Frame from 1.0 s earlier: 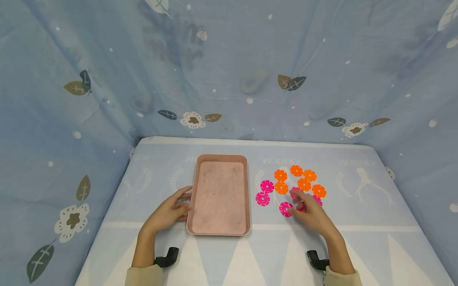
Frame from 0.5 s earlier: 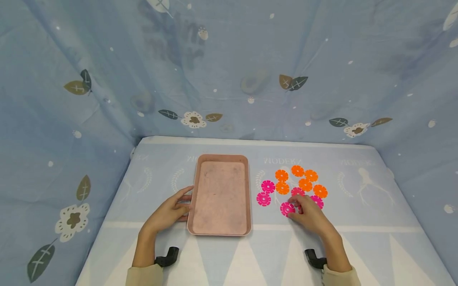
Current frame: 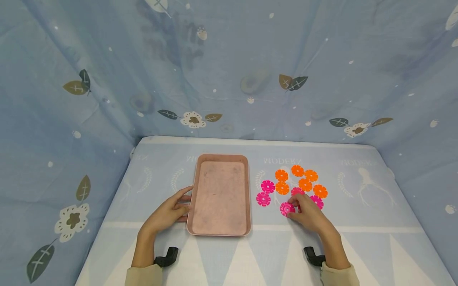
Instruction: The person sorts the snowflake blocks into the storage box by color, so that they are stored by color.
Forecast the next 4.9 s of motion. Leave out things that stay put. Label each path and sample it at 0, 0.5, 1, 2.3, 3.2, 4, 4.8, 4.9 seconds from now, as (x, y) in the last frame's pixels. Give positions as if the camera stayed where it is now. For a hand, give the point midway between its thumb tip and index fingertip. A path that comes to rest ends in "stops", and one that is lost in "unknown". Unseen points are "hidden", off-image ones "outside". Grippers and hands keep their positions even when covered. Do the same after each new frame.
pink snowflake block: (287, 209) (288, 210) (288, 210) (244, 168) (209, 162) (206, 167) stops
right hand: (286, 210) (288, 209) (289, 208) (245, 165) (210, 160) (210, 166) (229, 162) (233, 163)

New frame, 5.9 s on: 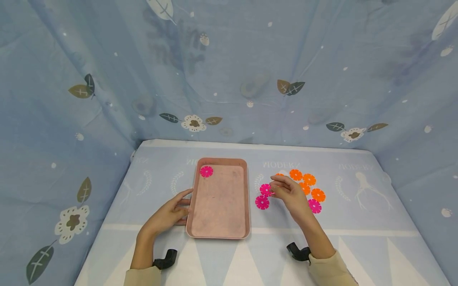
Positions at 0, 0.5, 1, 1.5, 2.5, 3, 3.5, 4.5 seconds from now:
right hand: (269, 182) (287, 192) (309, 198) (322, 200) (317, 209) (317, 208) (319, 206) (319, 202)

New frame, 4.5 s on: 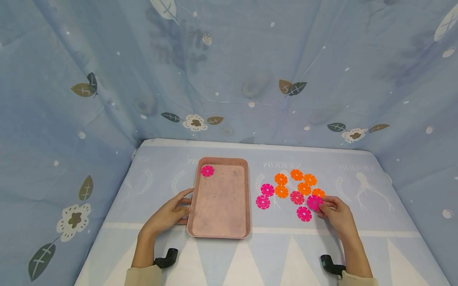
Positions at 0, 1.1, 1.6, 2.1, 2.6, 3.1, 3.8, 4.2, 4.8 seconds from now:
pink snowflake block: (315, 203) (275, 183) (249, 172) (226, 161) (223, 165) (221, 170) stops
right hand: (319, 202) (278, 181) (251, 169) (229, 160) (223, 165) (222, 167) (230, 161) (243, 161) (261, 171)

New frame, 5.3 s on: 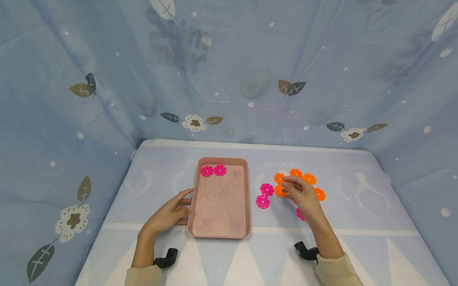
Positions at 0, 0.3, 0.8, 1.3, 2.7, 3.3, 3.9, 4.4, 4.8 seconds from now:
pink snowflake block: (302, 214) (302, 214) (302, 214) (304, 212) (307, 213) (300, 207) (282, 190) (259, 174) (240, 166)
right hand: (281, 182) (296, 187) (308, 200) (304, 209) (309, 209) (302, 202) (283, 186) (261, 169) (242, 161)

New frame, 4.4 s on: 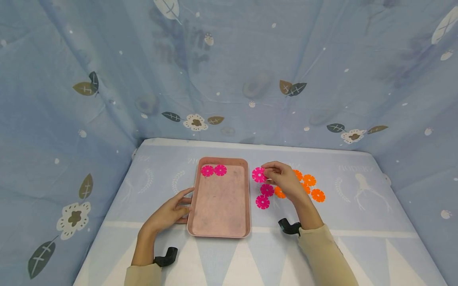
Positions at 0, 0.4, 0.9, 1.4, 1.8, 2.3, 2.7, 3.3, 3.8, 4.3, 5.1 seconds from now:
pink snowflake block: (259, 175) (241, 167) (234, 161) (235, 168) stops
right hand: (261, 170) (242, 162) (236, 157) (237, 163) (237, 164) (242, 158) (255, 159) (267, 174) (267, 191) (260, 198) (260, 201)

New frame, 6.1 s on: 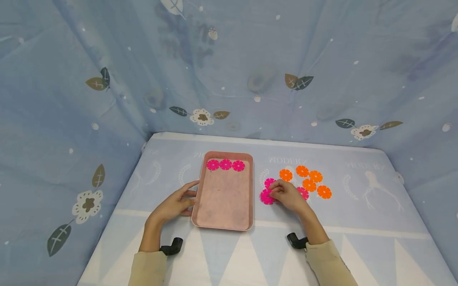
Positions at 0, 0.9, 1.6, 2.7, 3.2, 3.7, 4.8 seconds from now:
pink snowflake block: (268, 196) (250, 170) (218, 166) (211, 177) stops
right hand: (268, 193) (250, 165) (220, 163) (219, 169) (241, 165) (265, 172) (304, 189)

